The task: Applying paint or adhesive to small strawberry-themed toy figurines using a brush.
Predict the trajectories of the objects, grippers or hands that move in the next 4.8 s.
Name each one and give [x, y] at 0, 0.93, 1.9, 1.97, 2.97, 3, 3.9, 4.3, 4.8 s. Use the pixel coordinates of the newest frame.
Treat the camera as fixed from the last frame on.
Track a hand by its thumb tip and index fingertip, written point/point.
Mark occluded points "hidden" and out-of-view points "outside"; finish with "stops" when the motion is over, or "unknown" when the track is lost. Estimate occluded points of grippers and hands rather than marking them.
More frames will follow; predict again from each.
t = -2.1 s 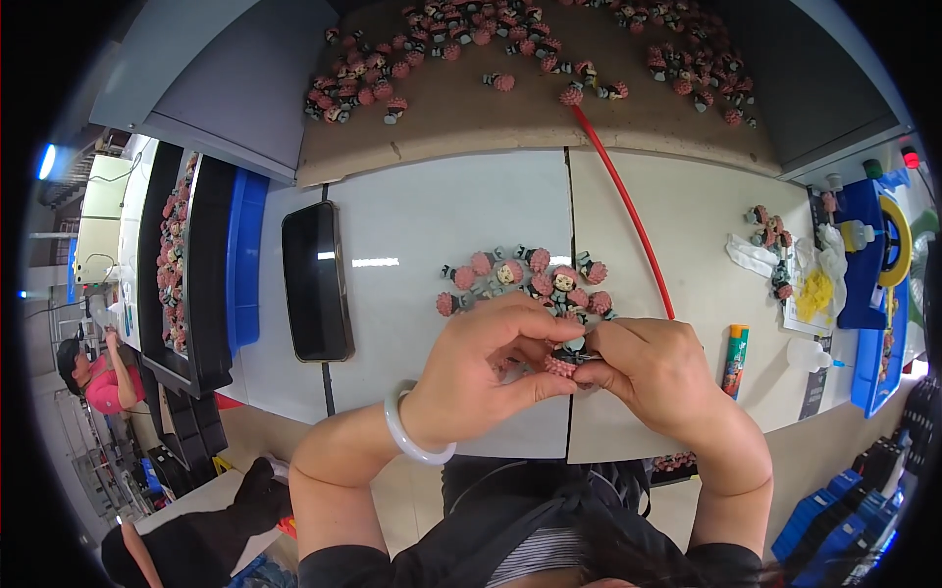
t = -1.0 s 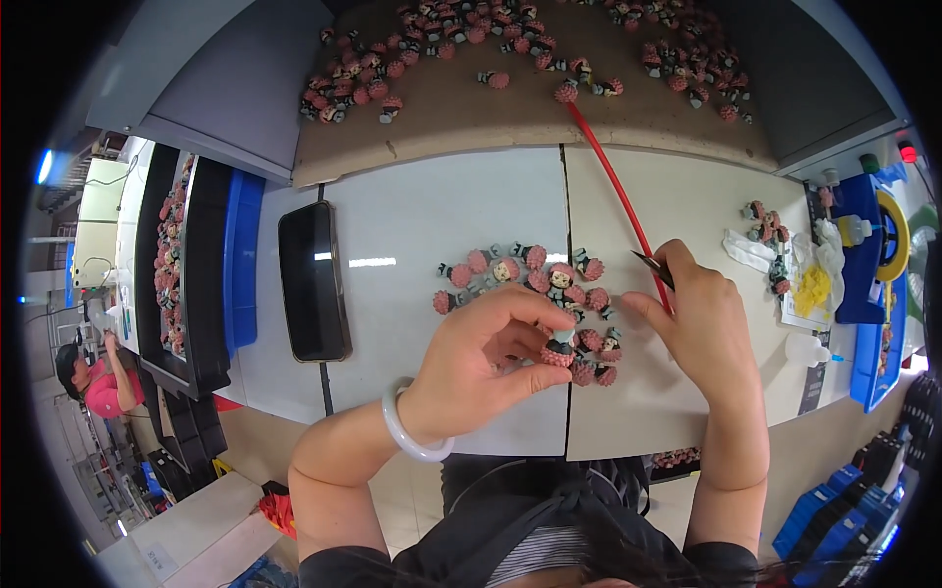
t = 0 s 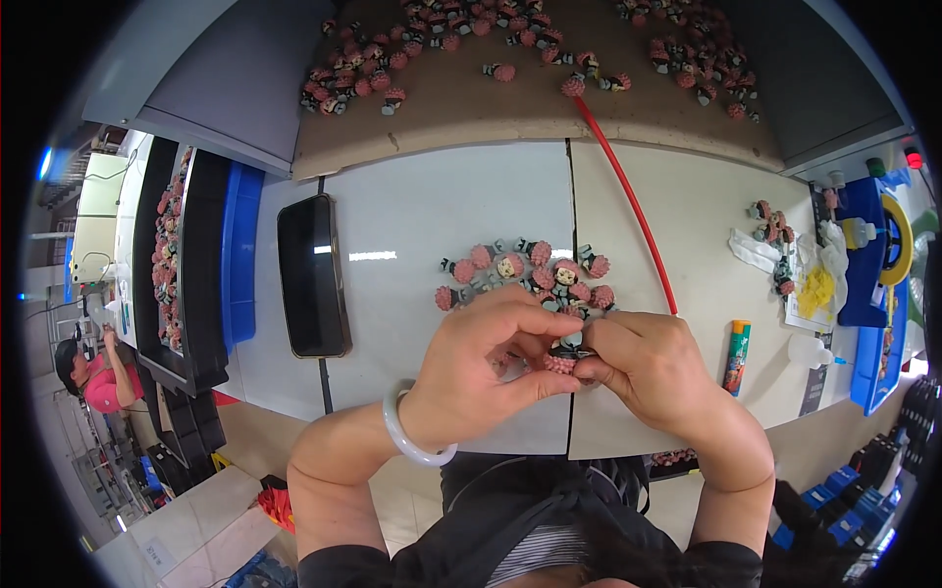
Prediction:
red-handled paintbrush: [636, 207] [643, 225] [670, 210] stops
black tweezers: [587, 351] [676, 255] [688, 266] [653, 304] [593, 349] stops
small strawberry toy figurine: [562, 354] [558, 337] [554, 335] [555, 335] [563, 347] [563, 348] [563, 354] stops
left hand: [569, 393]/[574, 327] [565, 366]/[571, 309] [554, 363]/[559, 308] [554, 363]/[559, 306] [561, 370]/[557, 336] [561, 370]/[557, 336] [560, 374]/[562, 347] [564, 376]/[565, 346] [573, 392]/[583, 320]
right hand: [568, 370]/[602, 355] [647, 279]/[674, 258] [686, 278]/[693, 261] [657, 302]/[662, 283] [580, 363]/[603, 349] [580, 364]/[604, 348] [579, 368]/[604, 353] [580, 369]/[605, 353] [576, 370]/[615, 356]

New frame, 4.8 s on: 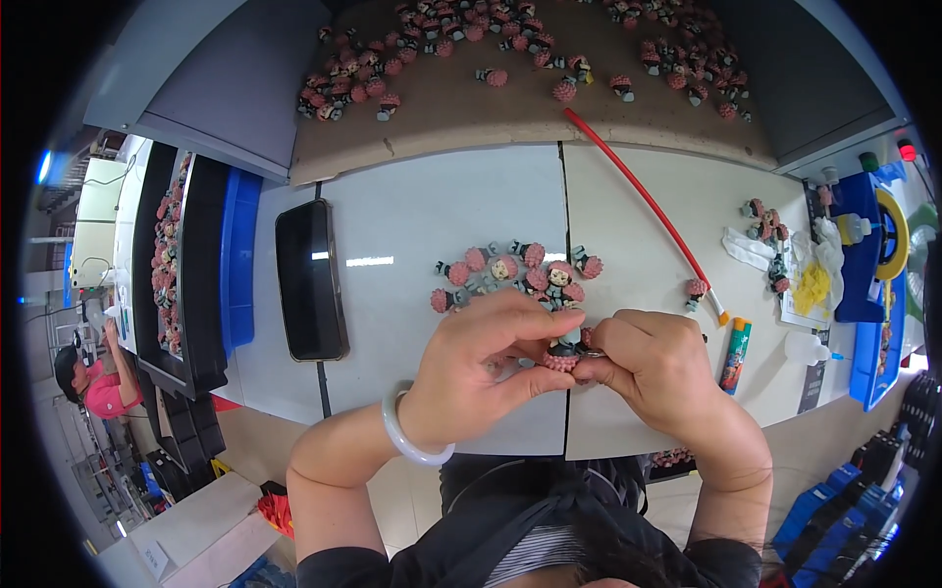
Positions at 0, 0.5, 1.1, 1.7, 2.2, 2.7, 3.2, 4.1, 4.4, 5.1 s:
red-handled paintbrush: [655, 210] [655, 210] [655, 210] [655, 210] [655, 210] [658, 202] [800, 237] [664, 237] stops
black tweezers: [592, 351] [588, 364] [593, 362] [588, 365] [586, 365] [690, 249] [755, 280] [884, 332] [883, 337] [854, 431]
small strawberry toy figurine: [562, 353] [562, 366] [561, 367] [561, 368] [561, 366] [556, 341] [557, 355] [549, 343] [548, 340] [580, 362]
small piece of yellow tape: hidden hidden hidden hidden hidden hidden hidden [878, 289] [878, 292] [849, 386]
left hand: [566, 390]/[575, 318] [566, 408]/[579, 331] [563, 409]/[576, 337] [564, 413]/[576, 338] [565, 408]/[577, 338] [555, 367]/[562, 316] [558, 376]/[559, 333] [540, 372]/[540, 318] [544, 366]/[540, 314] [569, 379]/[584, 333]
right hand: [570, 368]/[609, 355] [568, 386]/[601, 362] [571, 383]/[607, 358] [567, 389]/[600, 364] [567, 382]/[597, 359] [691, 259]/[700, 255] [719, 262]/[724, 257] [879, 300]/[878, 296] [879, 310]/[883, 305] [831, 389]/[866, 337]

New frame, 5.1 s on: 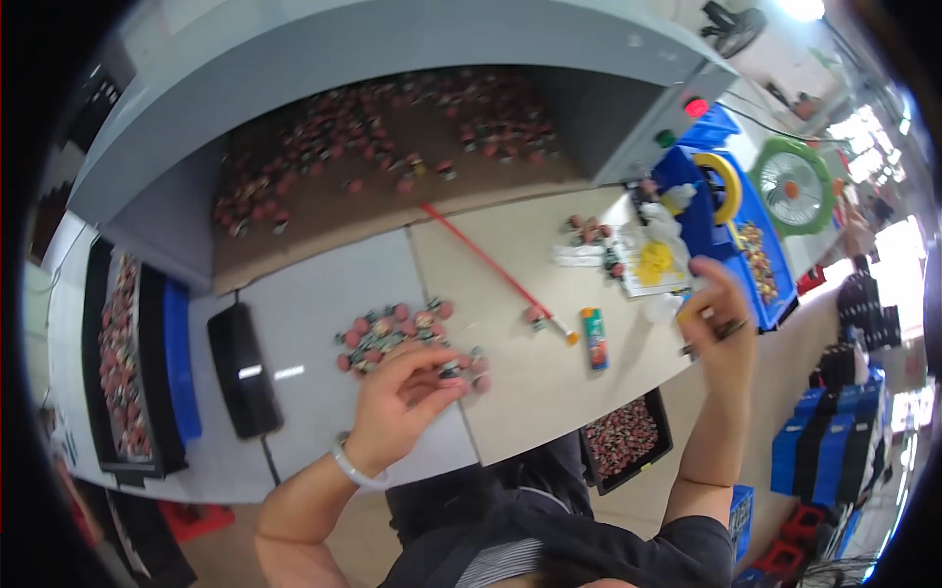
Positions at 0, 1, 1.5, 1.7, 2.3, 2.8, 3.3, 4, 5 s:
black tweezers: [718, 334] [527, 425] [797, 277] [801, 267] [689, 332] [510, 331] [493, 331] [448, 375] [450, 380]
small strawberry toy figurine: [450, 375] [474, 441] hidden hidden hidden hidden hidden hidden hidden
small strawberry toy figurine: [353, 187] [353, 187] [353, 187] [353, 187] [373, 255] [404, 340] [418, 368] [421, 372] [425, 378]
left hand: [448, 390]/[445, 353] [464, 452]/[478, 376] [463, 432]/[476, 386] [458, 414]/[468, 378] [342, 205]/[348, 188] [411, 354]/[408, 326] [429, 396]/[412, 351] [435, 411]/[416, 364] [430, 415]/[416, 367]
right hand: [674, 316]/[690, 264] [488, 448]/[474, 430] [769, 259]/[772, 259] [782, 251]/[789, 252] [647, 330]/[640, 316] [468, 313]/[469, 337] [486, 334]/[481, 318] [449, 382]/[450, 369] [454, 385]/[453, 369]

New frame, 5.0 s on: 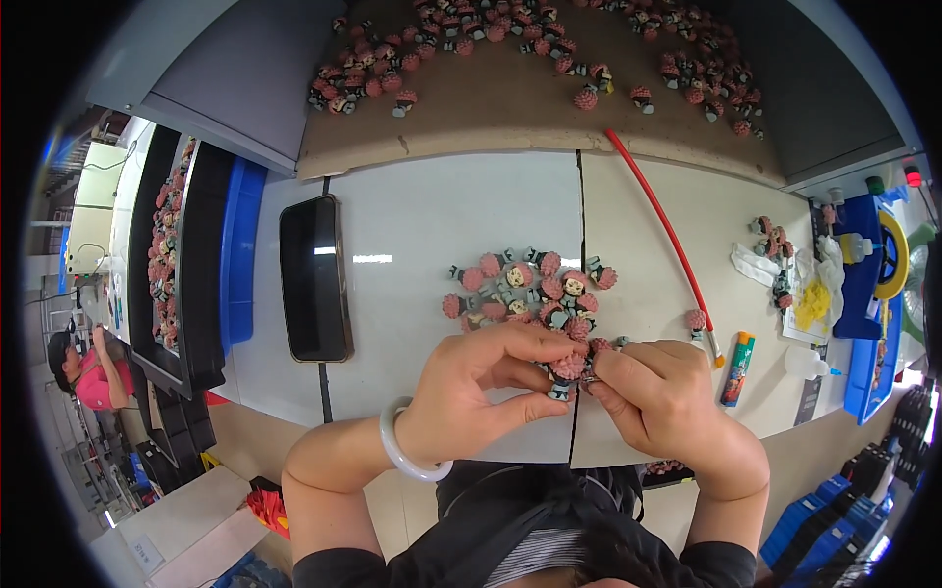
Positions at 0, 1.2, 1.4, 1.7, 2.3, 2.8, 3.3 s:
red-handled paintbrush: [679, 245] [770, 401] [766, 374] [784, 339] [680, 245] [674, 251] [674, 251]
black tweezers: [592, 379] [745, 392] [752, 385] [775, 354] [712, 273] [653, 375] [639, 370]
small strawberry toy figurine: [567, 375] [550, 363] [555, 367] [559, 373] [563, 376] [574, 382] [580, 417]
left hand: [550, 413]/[558, 352] [561, 385]/[569, 334] [560, 381]/[565, 340] [563, 400]/[557, 354] [562, 413]/[543, 364] [573, 402]/[555, 366] [566, 428]/[574, 387]
right hand: [593, 385]/[603, 370] [754, 394]/[761, 382] [721, 340]/[733, 347] [759, 327]/[763, 335] [693, 291]/[707, 275] [584, 402]/[590, 369] [599, 362]/[582, 360]

